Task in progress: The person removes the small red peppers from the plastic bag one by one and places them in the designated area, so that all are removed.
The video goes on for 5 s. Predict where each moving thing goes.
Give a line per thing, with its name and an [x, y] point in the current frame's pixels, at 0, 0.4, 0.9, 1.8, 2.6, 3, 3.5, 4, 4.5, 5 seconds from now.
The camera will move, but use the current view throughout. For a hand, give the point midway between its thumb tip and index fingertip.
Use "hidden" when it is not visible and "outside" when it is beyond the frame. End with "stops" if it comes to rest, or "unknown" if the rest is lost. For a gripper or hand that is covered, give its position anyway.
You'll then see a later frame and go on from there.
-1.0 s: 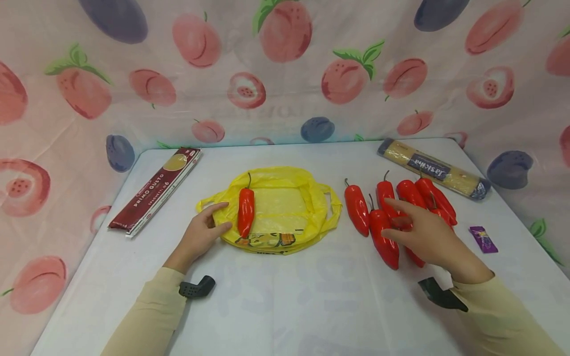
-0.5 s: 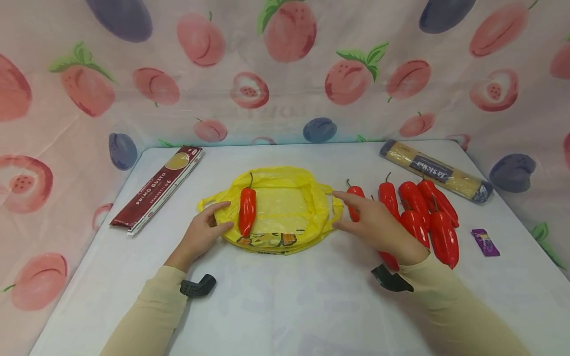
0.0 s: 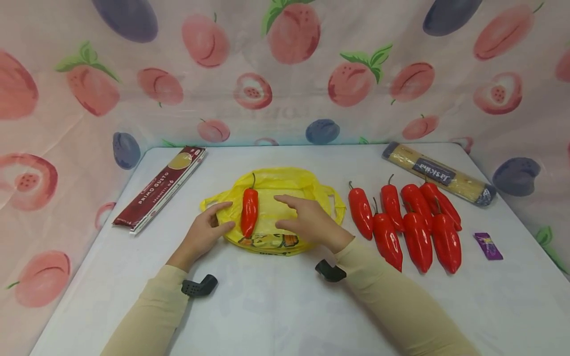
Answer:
small red pepper: [249, 212] [249, 212] [250, 212] [256, 211] [266, 209] [269, 205] [282, 201] [297, 199] [316, 205] [351, 220]
right hand: [277, 210] [255, 212] [249, 208] [251, 208] [259, 206] [263, 201] [277, 197] [292, 195] [311, 201] [344, 216]

